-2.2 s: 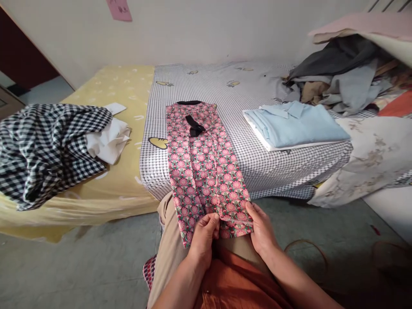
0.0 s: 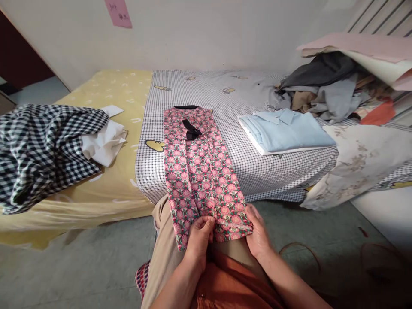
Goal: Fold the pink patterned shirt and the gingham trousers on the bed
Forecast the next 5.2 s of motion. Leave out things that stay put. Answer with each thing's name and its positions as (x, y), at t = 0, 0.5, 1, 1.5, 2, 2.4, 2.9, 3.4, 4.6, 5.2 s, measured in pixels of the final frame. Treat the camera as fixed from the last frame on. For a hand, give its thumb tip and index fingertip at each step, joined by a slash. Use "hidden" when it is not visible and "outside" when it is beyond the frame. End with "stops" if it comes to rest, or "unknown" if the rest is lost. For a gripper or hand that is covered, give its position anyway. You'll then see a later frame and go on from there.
pink floral patterned shirt: (203, 173) (203, 173) (203, 175) (202, 176) (197, 181) (198, 183) (199, 194) (203, 192) (193, 166) (193, 158)
left hand: (216, 216)/(214, 224) (215, 215)/(213, 223) (214, 214)/(211, 219) (164, 205)/(152, 197) (173, 205)/(171, 201) (162, 210)/(156, 220) (167, 248)/(159, 249) (129, 251)/(124, 243) (166, 185)/(174, 187) (165, 150)/(164, 148)
right hand: (245, 206)/(243, 209) (241, 208)/(245, 208) (245, 209)/(247, 211) (251, 189)/(238, 191) (235, 197)/(229, 190) (241, 202)/(235, 189) (244, 225)/(241, 213) (257, 225)/(255, 217) (227, 168)/(223, 174) (214, 142)/(213, 141)

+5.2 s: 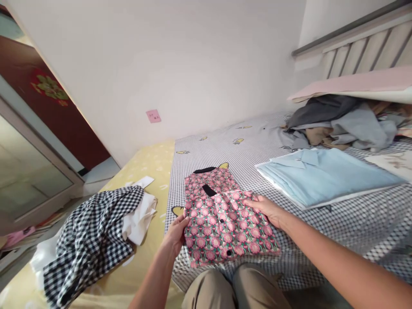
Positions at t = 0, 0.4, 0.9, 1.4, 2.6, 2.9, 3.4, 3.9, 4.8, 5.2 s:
left hand: (193, 217)/(192, 213) (190, 217)/(190, 216) (192, 243)/(192, 235) (197, 243)/(190, 235) (218, 217)/(214, 205) stops
right hand: (241, 202)/(239, 199) (233, 189)/(230, 176) (213, 219)/(208, 208) (213, 219)/(208, 208) (244, 186)/(241, 181) (267, 195)/(265, 195) (246, 194)/(248, 197) (282, 226)/(274, 231) (264, 232)/(268, 248) (263, 235)/(268, 251)

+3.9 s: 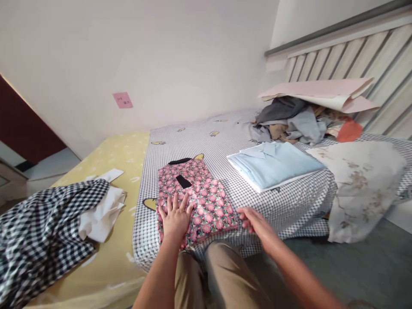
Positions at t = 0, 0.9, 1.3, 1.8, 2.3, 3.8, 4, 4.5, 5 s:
right hand: (243, 208)/(237, 214) (228, 215)/(231, 228) (227, 218)/(231, 231) (213, 187)/(216, 190) (218, 188)/(215, 186) (217, 184)/(217, 181) (220, 182)/(221, 172) (202, 170)/(206, 171) (210, 167)/(210, 171)

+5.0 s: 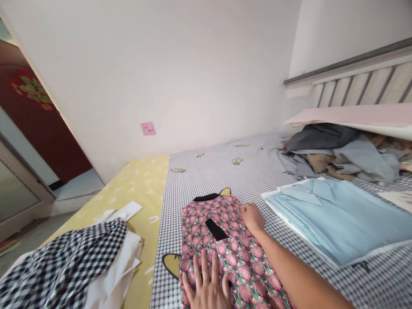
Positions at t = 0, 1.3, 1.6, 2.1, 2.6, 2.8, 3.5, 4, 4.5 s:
pink floral patterned shirt: (224, 249) (227, 261) (228, 265) (227, 265) (229, 264) (227, 264) (231, 268) stops
left hand: (221, 270)/(213, 252) (222, 274)/(215, 251) (222, 269)/(216, 251) (154, 302)/(164, 289) (188, 293)/(187, 265) (190, 285)/(190, 261) outside outside/(199, 303) outside/(195, 284)
right hand: (243, 206)/(243, 210) (233, 258)/(223, 243) (232, 266)/(224, 249) (233, 264)/(224, 248) (233, 267)/(225, 249) (234, 265)/(226, 248) (309, 303)/(281, 258) outside/(261, 284) (283, 280)/(260, 257)

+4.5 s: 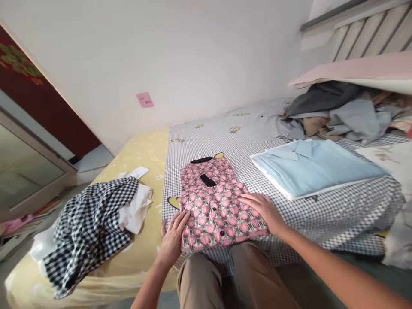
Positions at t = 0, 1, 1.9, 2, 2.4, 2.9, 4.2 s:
pink floral patterned shirt: (216, 203) (222, 218) (214, 197) stops
left hand: (182, 235)/(189, 213) (183, 230)/(187, 246) (181, 194)/(178, 192) (180, 194)/(178, 192) (186, 205)/(183, 197) unknown
right hand: (250, 208)/(237, 196) (251, 208)/(252, 216) (240, 187)/(238, 182) (240, 187)/(238, 182) (204, 191)/(200, 181) (204, 199)/(202, 188) (203, 197)/(200, 186)

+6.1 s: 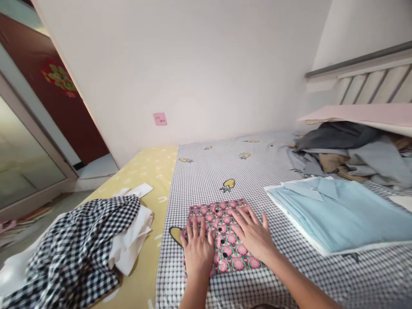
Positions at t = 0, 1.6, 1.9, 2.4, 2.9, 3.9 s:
left hand: (207, 233)/(203, 219) (192, 205)/(191, 210) (189, 208)/(190, 213) (173, 205)/(175, 195) (219, 223)/(214, 210) (195, 247)/(188, 230)
right hand: (235, 222)/(232, 208) (236, 232)/(236, 217) (236, 233)/(236, 218) (235, 230)/(235, 217) (234, 229)/(234, 216) (284, 235)/(272, 223)

